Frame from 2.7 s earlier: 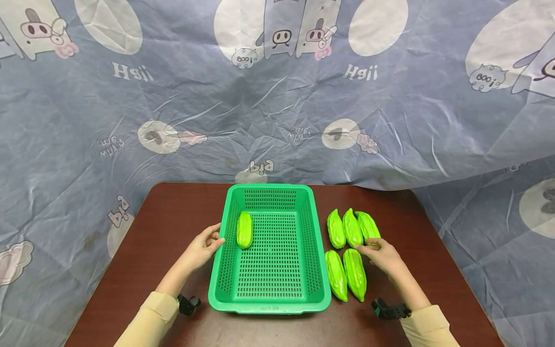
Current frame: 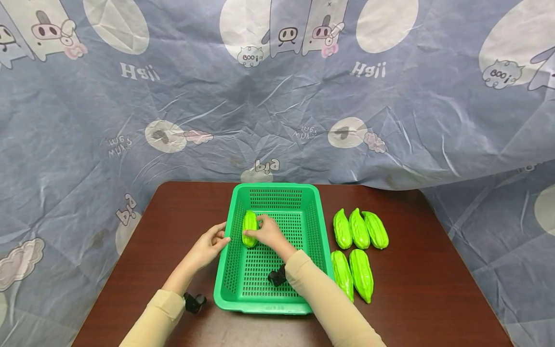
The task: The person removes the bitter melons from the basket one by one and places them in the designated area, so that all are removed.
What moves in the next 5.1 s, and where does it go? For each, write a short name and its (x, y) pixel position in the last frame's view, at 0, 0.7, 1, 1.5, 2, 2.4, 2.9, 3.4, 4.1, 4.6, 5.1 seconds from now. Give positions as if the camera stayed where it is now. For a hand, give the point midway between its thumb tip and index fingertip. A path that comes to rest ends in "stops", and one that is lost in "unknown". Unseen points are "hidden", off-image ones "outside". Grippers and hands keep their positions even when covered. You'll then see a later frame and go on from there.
green bitter melon: (250, 228) (250, 228) (250, 229) (256, 220) (277, 207) (302, 201) (336, 203) (371, 224) (383, 259) (384, 271) (382, 276)
right hand: (256, 226) (257, 228) (257, 229) (265, 220) (286, 208) (312, 202) (348, 206) (383, 227) (397, 261) (398, 272) (394, 277)

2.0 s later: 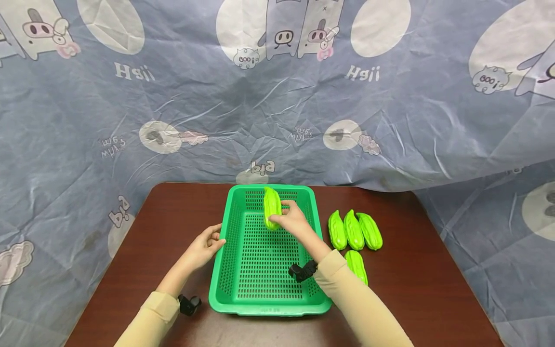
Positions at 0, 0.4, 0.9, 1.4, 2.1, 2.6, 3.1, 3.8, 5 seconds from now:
green bitter melon: (272, 208) (297, 202) (332, 204) (365, 225) (377, 259) (379, 272) (376, 276) stops
right hand: (282, 209) (307, 204) (343, 207) (377, 228) (391, 261) (392, 272) (388, 277) (386, 277) (381, 242)

